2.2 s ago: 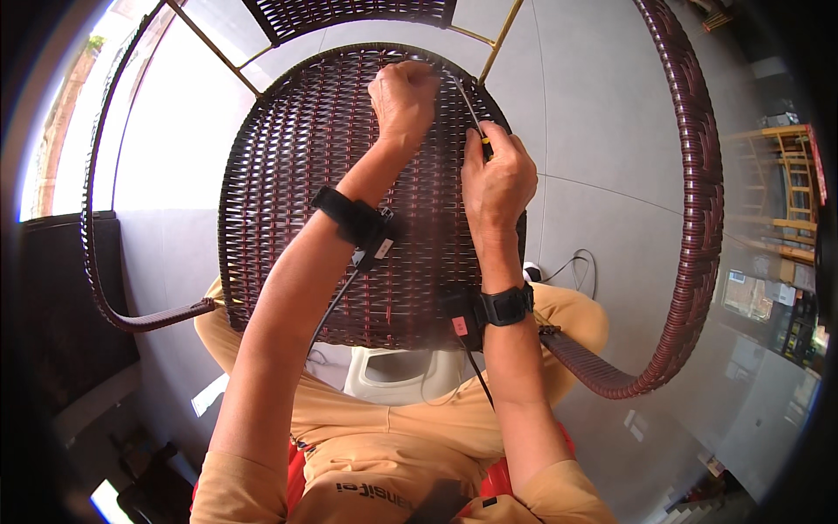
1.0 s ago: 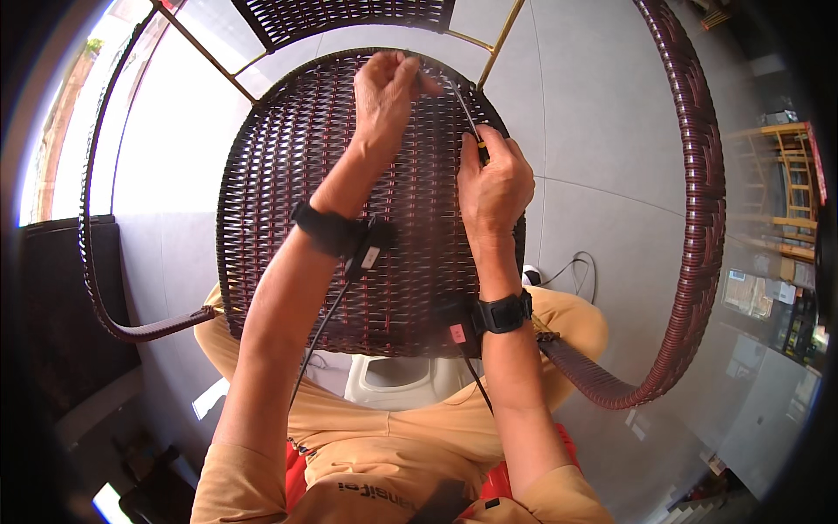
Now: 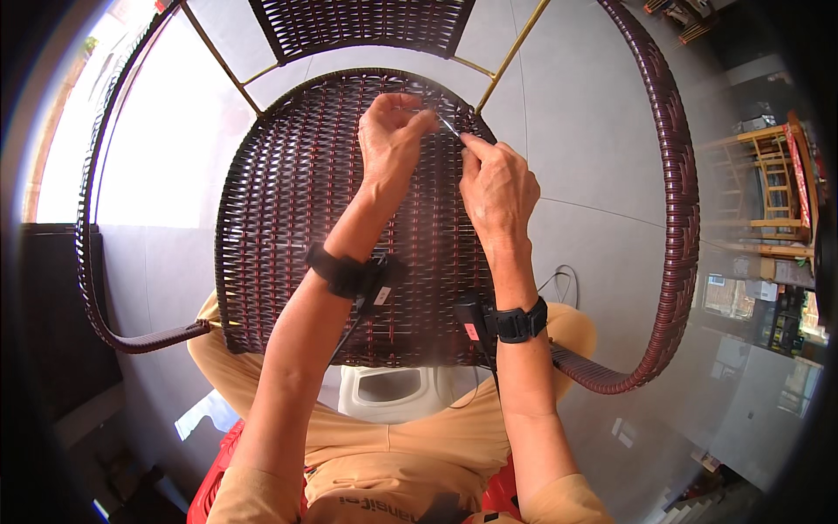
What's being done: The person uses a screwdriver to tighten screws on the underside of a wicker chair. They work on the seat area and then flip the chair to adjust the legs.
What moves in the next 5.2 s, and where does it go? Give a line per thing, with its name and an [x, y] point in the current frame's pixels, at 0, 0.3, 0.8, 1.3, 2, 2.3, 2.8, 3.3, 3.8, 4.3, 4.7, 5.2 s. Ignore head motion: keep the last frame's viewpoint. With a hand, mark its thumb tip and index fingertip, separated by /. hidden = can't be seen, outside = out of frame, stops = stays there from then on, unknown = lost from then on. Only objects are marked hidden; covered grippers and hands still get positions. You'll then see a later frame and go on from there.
left hand: [431, 112]/[416, 102] [423, 118]/[408, 109] [425, 124]/[412, 115] [425, 116]/[414, 108] [427, 106]/[417, 99] [416, 106]/[411, 99] [424, 111]/[425, 105] [424, 113]/[414, 107] [432, 116]/[428, 112] [430, 120]/[427, 111] [429, 119]/[430, 107] [431, 118]/[435, 105]
right hand: [472, 151]/[467, 136] [472, 144]/[469, 131] [463, 157]/[464, 140] [461, 152]/[464, 148] [463, 152]/[463, 152] [461, 152]/[459, 154] unknown

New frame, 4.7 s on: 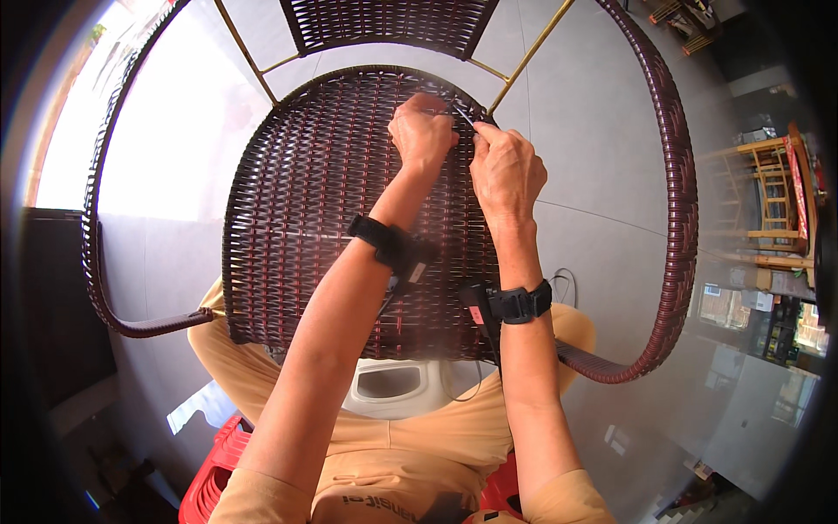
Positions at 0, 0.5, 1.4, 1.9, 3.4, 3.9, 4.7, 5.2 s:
thin dark wicker strip: [443, 111] [443, 111] [446, 114] [445, 110] [438, 94] [443, 93] [432, 81] [433, 76]
left hand: [441, 118]/[442, 107] [443, 117]/[447, 105] [442, 115]/[441, 107] [441, 111]/[434, 105] [432, 93]/[433, 85] [442, 93]/[436, 91] [426, 64]/[421, 70] [414, 54]/[413, 63]
right hand: [485, 134]/[481, 136] [477, 147]/[479, 134] [474, 154]/[474, 134] [475, 149]/[474, 131] [471, 150]/[471, 142] [470, 149]/[469, 145] [470, 149]/[470, 144] [487, 152]/[487, 150]

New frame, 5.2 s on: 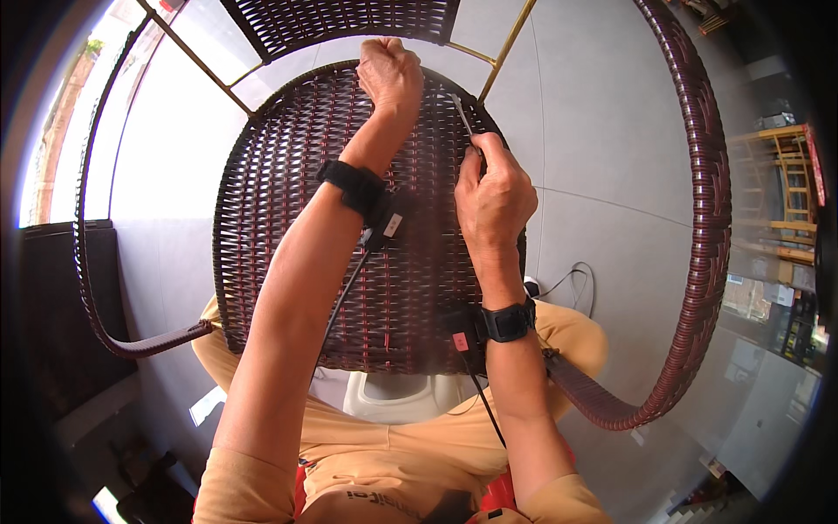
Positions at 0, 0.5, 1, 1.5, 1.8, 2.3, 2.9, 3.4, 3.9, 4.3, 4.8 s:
yellow and black screwdriver: [474, 140] [470, 137] [469, 134] [470, 136] [468, 136] [468, 133] [472, 134] [467, 124] [463, 123] [454, 124] [452, 126]
thin dark wicker strip: [419, 64] [422, 51] [409, 49] [415, 56] [416, 51] [434, 52] [397, 72] [413, 102] [414, 107] [415, 107] [416, 92]
left hand: [395, 43]/[395, 52] [392, 44]/[399, 43] [428, 68]/[418, 66] [428, 74]/[432, 84] [422, 63]/[428, 76] [433, 10]/[440, 29] [403, 86]/[415, 89] [412, 100]/[421, 108] [413, 107]/[419, 115] [416, 106]/[420, 113] [417, 87]/[418, 97]
right hand: [478, 148]/[478, 145] [473, 146]/[474, 141] [474, 146]/[475, 141] [474, 146]/[474, 143] [470, 143]/[470, 142] [470, 142]/[472, 141] [473, 139]/[477, 134] [470, 123]/[468, 120] [459, 123]/[463, 118] [455, 132]/[457, 116] [453, 130]/[454, 118]

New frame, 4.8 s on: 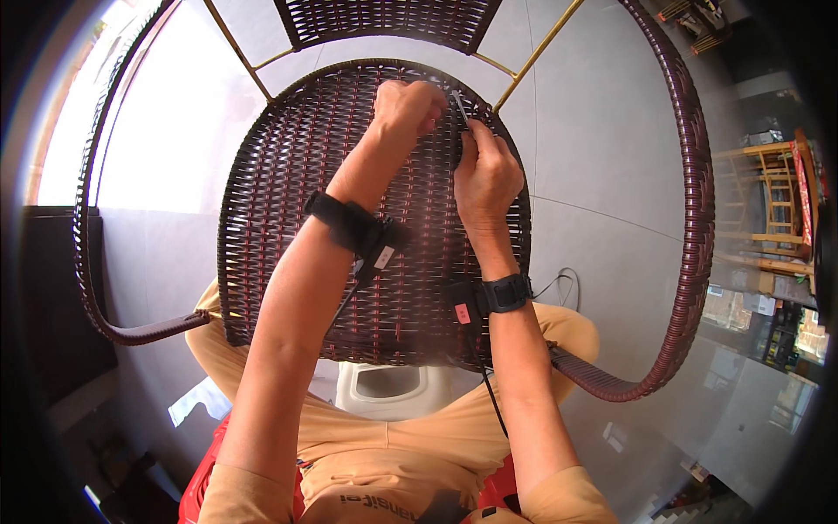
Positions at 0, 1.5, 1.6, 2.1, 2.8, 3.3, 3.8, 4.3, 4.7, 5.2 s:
dark brown wicker chair: [376, 204] [376, 204] [376, 204] [376, 204] [376, 204] [376, 204] [376, 204] [376, 204] [360, 212] [315, 211]
yellow and black screwdriver: [470, 131] [469, 129] [470, 129] [470, 132] [472, 134] [482, 206] [678, 427] [670, 370] [585, 440] [462, 432]
thin dark wicker strip: [444, 96] [438, 92] [439, 91] [444, 87] [445, 82] [447, 72] [455, 73] [455, 73] [455, 73] hidden
left hand: [440, 91]/[439, 101] [439, 90]/[436, 98] [439, 90]/[435, 98] [441, 91]/[434, 93] [435, 95]/[431, 89] [451, 82]/[435, 75] [310, 246]/[319, 243] [320, 313]/[341, 309] [281, 283]/[299, 279] [193, 302]/[200, 273]
right hand: [470, 134]/[473, 123] [471, 137]/[473, 123] [470, 137]/[472, 123] [469, 135]/[474, 124] [467, 135]/[473, 126] [478, 210]/[486, 206] [668, 386]/[673, 370] [655, 362]/[649, 346] [554, 432]/[554, 423] [431, 421]/[424, 408]

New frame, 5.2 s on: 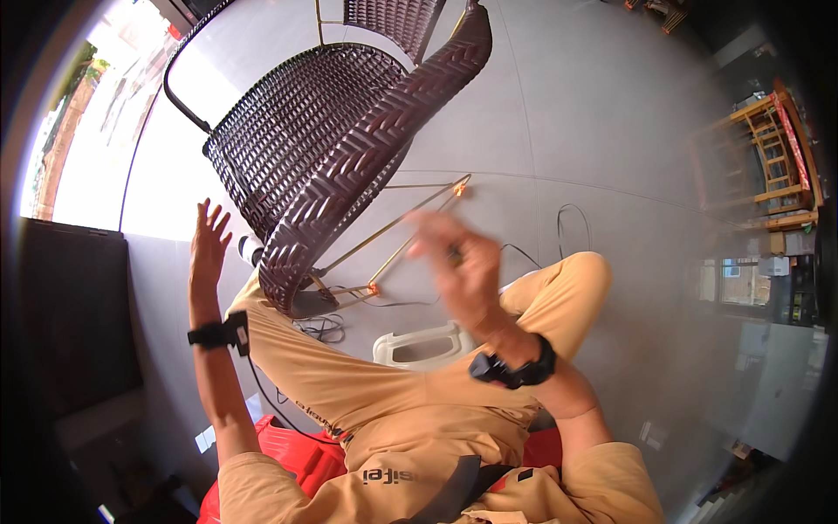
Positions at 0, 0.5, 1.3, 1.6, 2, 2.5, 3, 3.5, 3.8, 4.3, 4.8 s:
dark brown wicker chair: [312, 138] [300, 124] [325, 125] [333, 120] [340, 127] [340, 127] [340, 127] [340, 127] [340, 127] [332, 130] [328, 132]
yellow and black screwdriver: [453, 253] [486, 19] [369, 242] [365, 303] [409, 265] [336, 331] [320, 284] [289, 173] [320, 162] [320, 197] [320, 197]
thin dark wicker strip: hidden hidden hidden hidden hidden hidden [414, 180] [421, 214] [432, 216] [420, 225] [384, 205]
left hand: [193, 209]/[204, 200] [288, 257]/[266, 244] [174, 208]/[177, 197] [185, 176]/[172, 177] [298, 273]/[291, 252] [320, 293]/[344, 301] [311, 238]/[323, 244] [308, 164]/[306, 170] [320, 166]/[312, 149] [359, 228]/[340, 208] [365, 219]/[353, 205]
right hand: [412, 231]/[403, 215] [452, 0]/[462, 14] [325, 214]/[356, 189] [357, 287]/[356, 251] [419, 253]/[414, 244] [392, 250]/[392, 255] [385, 207]/[391, 217] [415, 261]/[428, 276] [425, 255]/[432, 258] [382, 202]/[380, 214] [384, 227]/[384, 234]

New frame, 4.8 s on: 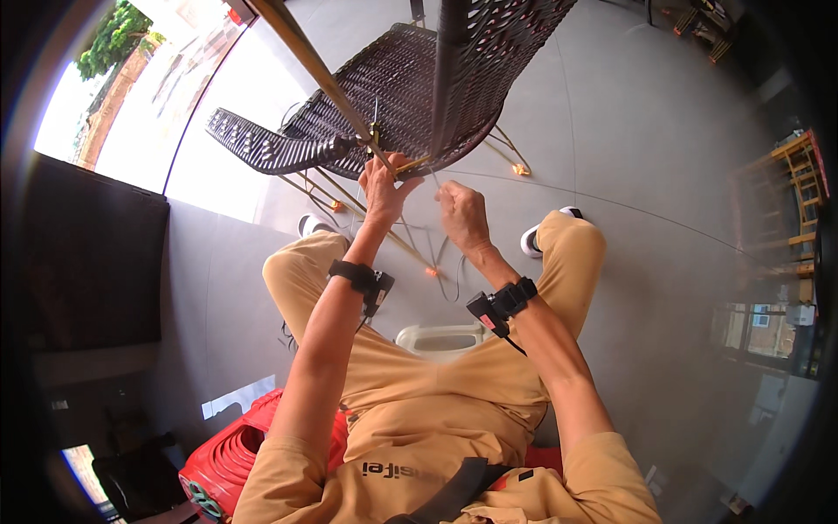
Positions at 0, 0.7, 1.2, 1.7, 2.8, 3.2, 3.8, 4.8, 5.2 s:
dark brown wicker chair: [393, 94] [393, 117] stops
thin dark wicker strip: [439, 187] [431, 209] [444, 204] [458, 186] [430, 192] [429, 191] [428, 191] [425, 188] [422, 187]
left hand: [421, 181]/[411, 163] [428, 190]/[428, 184] [435, 187]/[438, 183] [430, 193]/[432, 190] [426, 192]/[430, 190] stops
right hand: [441, 186]/[439, 195] [433, 211]/[424, 214] [453, 205]/[443, 211] [458, 178]/[452, 172] [428, 175]/[426, 175] [429, 174]/[427, 174] [428, 174]/[428, 175] [426, 171]/[425, 169] [425, 168]/[417, 169]

